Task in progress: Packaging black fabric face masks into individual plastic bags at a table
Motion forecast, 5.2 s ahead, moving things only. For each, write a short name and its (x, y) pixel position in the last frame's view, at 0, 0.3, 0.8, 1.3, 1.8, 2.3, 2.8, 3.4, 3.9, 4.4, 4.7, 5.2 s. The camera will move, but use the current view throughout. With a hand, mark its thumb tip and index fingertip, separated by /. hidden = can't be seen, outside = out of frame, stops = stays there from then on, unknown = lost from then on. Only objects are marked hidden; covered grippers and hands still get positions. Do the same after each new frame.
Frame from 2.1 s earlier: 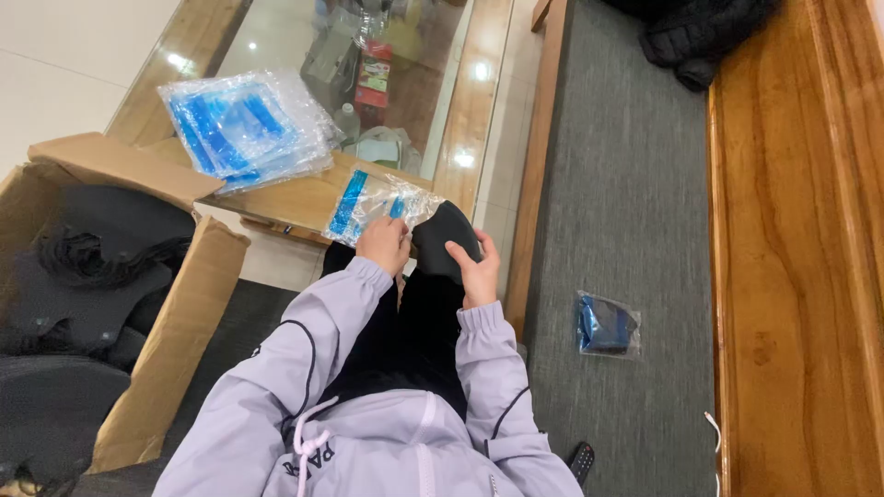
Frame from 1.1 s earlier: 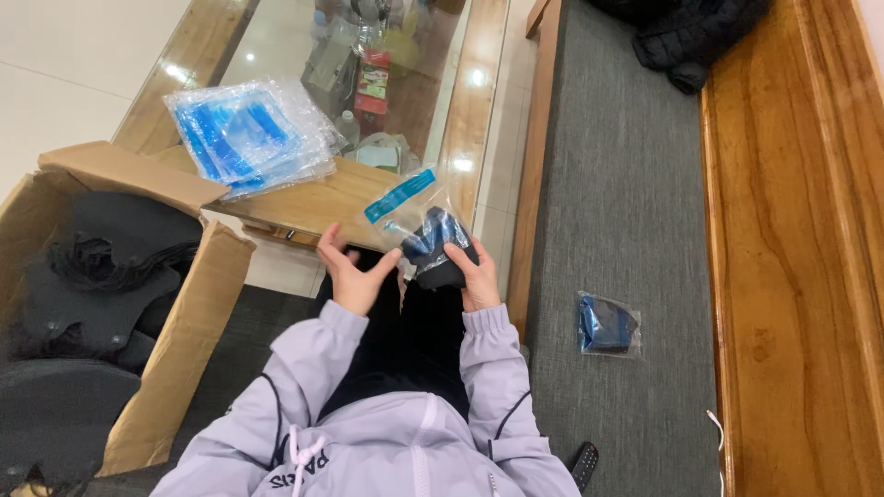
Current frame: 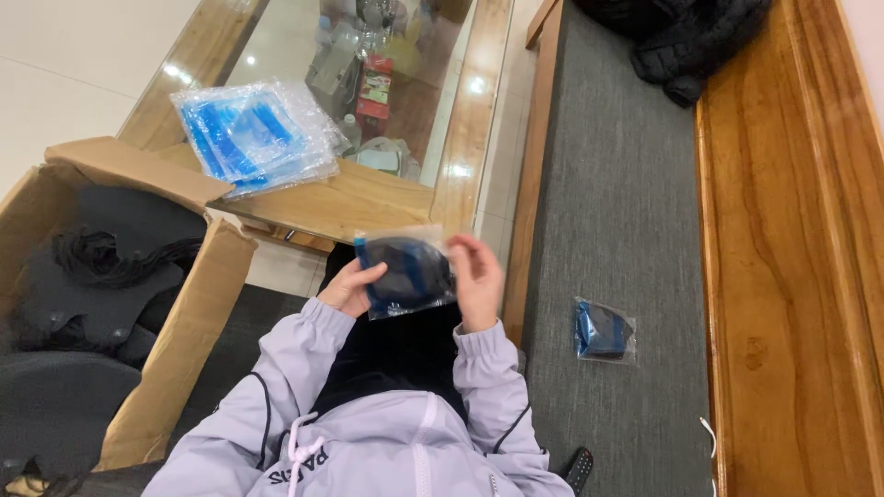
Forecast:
clear plastic bag with blue print: (406, 271) (404, 259) (450, 230) (454, 231) (457, 225) (464, 224) (469, 230) (547, 274) (608, 405) (597, 384) stops
small bundle of black masks: (406, 272) (405, 253) (449, 227) (455, 227) (457, 225) (464, 223) (469, 229) (546, 274) (602, 403) (596, 384) stops
thick stack of black masks: (58, 410) (58, 410) (58, 410) (58, 410) (58, 410) (58, 410) (58, 410) (58, 410) (58, 410) (58, 410) (58, 410) (51, 391)
left hand: (389, 266)/(388, 252) (395, 257)/(391, 235) (368, 292)/(366, 270) (359, 294)/(360, 278) (350, 292)/(352, 276) (351, 290)/(354, 274) (351, 289)/(354, 274) (356, 291)/(358, 275) (357, 290)/(359, 275) (360, 303)/(364, 293) (308, 337)/(312, 310) (29, 401)/outside
right hand: (454, 246)/(457, 234) (411, 268)/(452, 236) (441, 247)/(459, 232) (434, 249)/(449, 237) (433, 248)/(449, 237) (436, 245)/(454, 233) (443, 249)/(458, 237) (530, 287)/(543, 289) (595, 409)/(592, 421) (598, 383)/(597, 397) (576, 337)/(586, 332) (435, 310)/(429, 303)

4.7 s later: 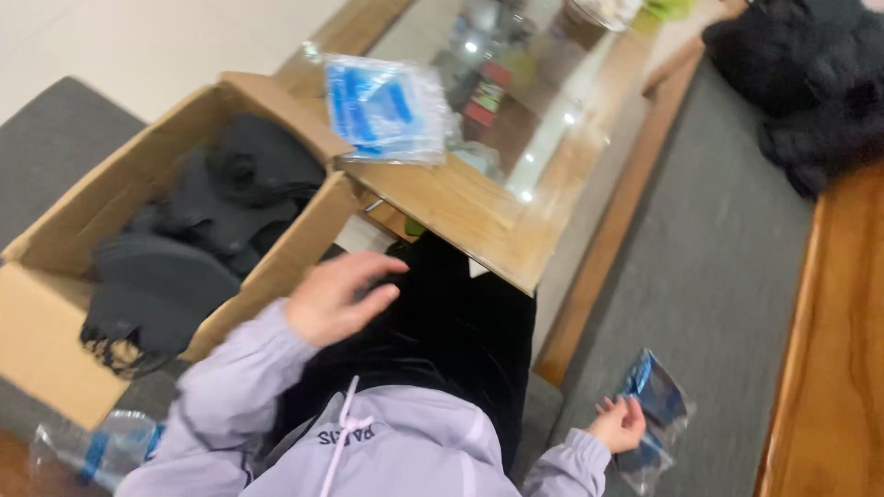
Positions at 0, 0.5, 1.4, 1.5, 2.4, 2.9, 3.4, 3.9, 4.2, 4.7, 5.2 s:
thick stack of black masks: (159, 293) (172, 257) (421, 245) (456, 252) (513, 230) (492, 238) (463, 245) (460, 245) (451, 244) stops
black fabric face mask: hidden hidden hidden hidden hidden hidden hidden hidden (488, 237) (521, 238) (530, 236)
left hand: (392, 291)/(402, 269) (158, 257)/(137, 187) (404, 246)/(420, 213) (448, 249)/(467, 225) (505, 233)/(544, 210) (483, 278)/(481, 264) (471, 262)/(467, 248) (468, 262)/(462, 244) (474, 269)/(453, 241) (451, 268)/(439, 240) (458, 269)/(446, 242)
right hand: (623, 399)/(635, 398) (494, 316)/(490, 308) (427, 269)/(485, 214) (446, 262)/(485, 214) (513, 245)/(525, 226) (510, 251)/(533, 240) (486, 264)/(512, 243) (490, 266)/(494, 260) (496, 259)/(498, 251) (528, 258)/(530, 256) (520, 262)/(533, 245)

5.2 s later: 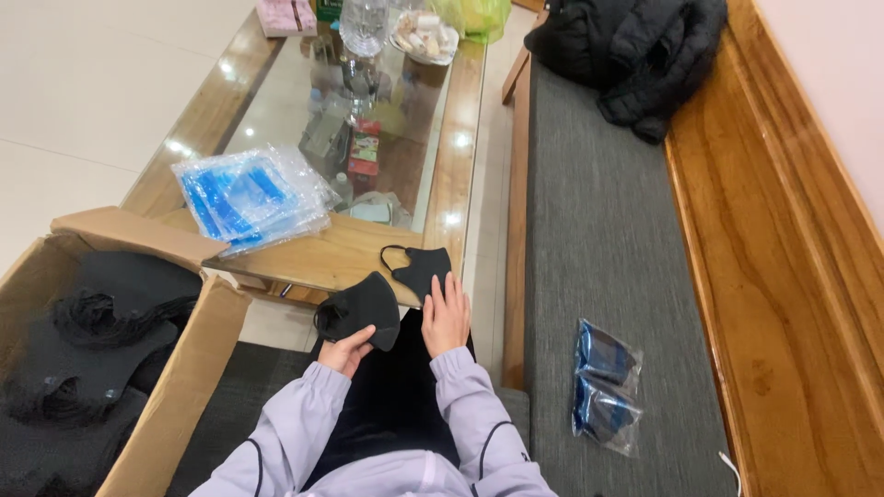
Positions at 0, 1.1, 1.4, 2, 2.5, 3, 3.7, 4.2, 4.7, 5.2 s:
black fabric face mask: hidden hidden hidden (387, 298) (382, 295) (426, 267) stops
left hand: (376, 328)/(357, 306) (384, 320)/(366, 299) (389, 325)/(370, 303) (383, 328)/(377, 309) (385, 325)/(364, 306) (377, 324)/(361, 304) (383, 323)/(362, 303) (381, 322)/(376, 304) stops
right hand: (428, 296)/(434, 275) (409, 298)/(413, 274) (384, 303)/(392, 271) (387, 310)/(393, 299) (394, 311)/(391, 305) (435, 285)/(443, 279) (430, 298)/(436, 275) (430, 298)/(433, 277) (426, 296)/(433, 271) (390, 302)/(399, 271)

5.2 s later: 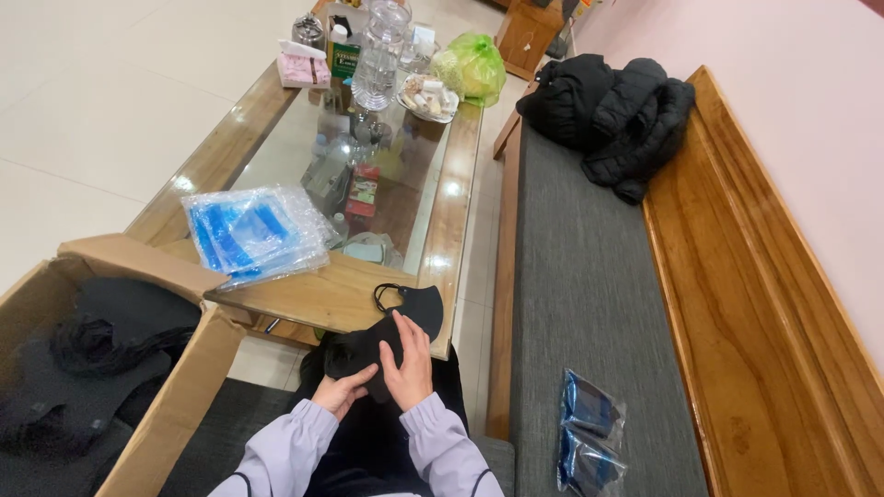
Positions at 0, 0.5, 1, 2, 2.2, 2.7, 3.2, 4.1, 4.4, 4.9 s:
black fabric face mask: hidden hidden (378, 334) (420, 315) stops
left hand: (377, 368)/(372, 350) (376, 373)/(371, 351) (368, 364)/(363, 345) (368, 371)/(351, 348) (370, 369)/(352, 346) (372, 368)/(354, 344) (376, 375)/(355, 349) (383, 368)/(370, 348) stops
right hand: (385, 343)/(395, 312) (385, 335)/(384, 336) (383, 362)/(385, 352) (431, 330)/(441, 324) (434, 329)/(453, 321) (418, 342)/(421, 321) (416, 341)/(420, 320) (385, 340)/(394, 312) (385, 342)/(389, 315) (388, 343)/(392, 339)

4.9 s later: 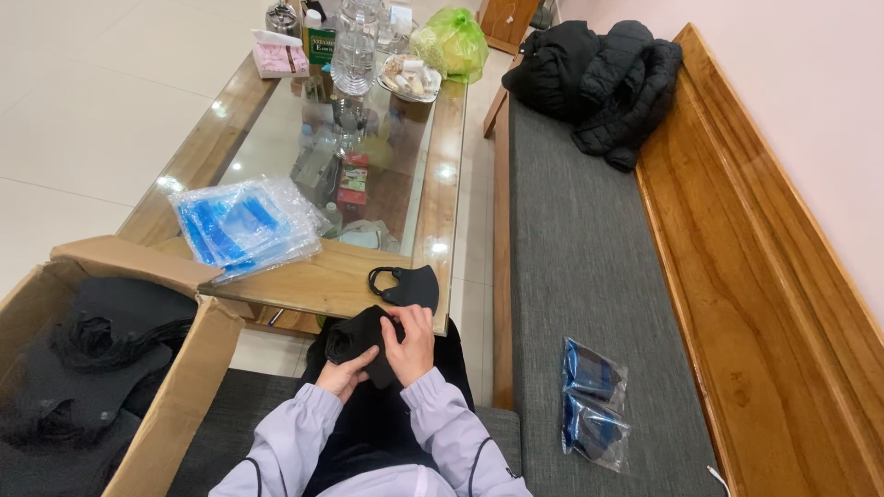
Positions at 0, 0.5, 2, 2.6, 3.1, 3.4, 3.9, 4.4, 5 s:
thick stack of black masks: (362, 342) (350, 331) (359, 336) (358, 335) (358, 335) (362, 335) (365, 342) (359, 342) (348, 331)
black fabric face mask: hidden (378, 319) (417, 291) stops
right hand: (383, 318)/(387, 315) (376, 346)/(377, 336) (420, 310)/(434, 287) (395, 313)/(394, 290) (394, 314)/(402, 290) (377, 327)/(396, 295) (383, 321)/(384, 300) (382, 327)/(382, 317) (379, 341)/(377, 332)

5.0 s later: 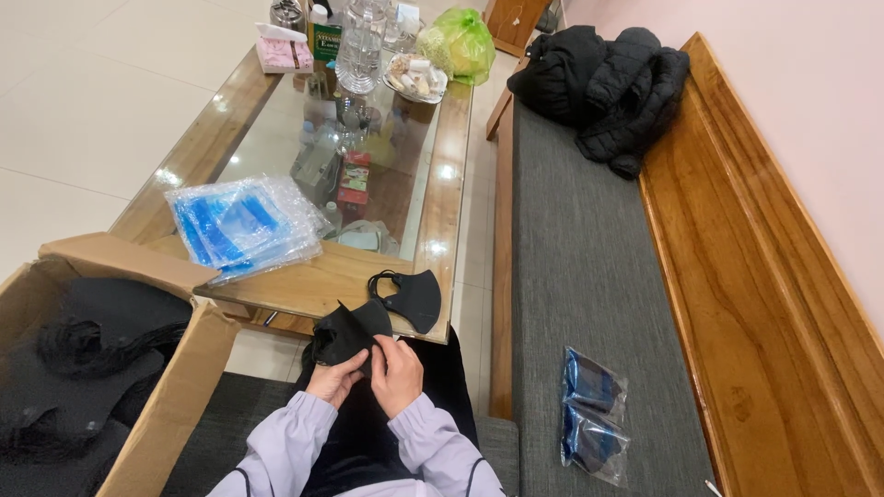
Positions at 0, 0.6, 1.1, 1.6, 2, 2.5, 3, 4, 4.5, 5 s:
thick stack of black masks: (345, 335) (350, 342) (351, 342) (351, 346) (353, 346) (358, 348) (360, 353) (348, 338) stops
black fabric face mask: (372, 320) (408, 290) (415, 299) (414, 299) (414, 299) (417, 298) (417, 298) (417, 298) hidden hidden
black fabric face mask: hidden hidden hidden hidden hidden hidden hidden (374, 320) (409, 293) (414, 301)
right hand: (377, 348)/(375, 338) (418, 316)/(422, 311) (425, 318)/(437, 308) (424, 319)/(433, 307) (424, 319)/(429, 309) (380, 328)/(390, 301) (384, 327)/(387, 318) (381, 345)/(382, 335) (418, 318)/(419, 313) (429, 317)/(439, 309)

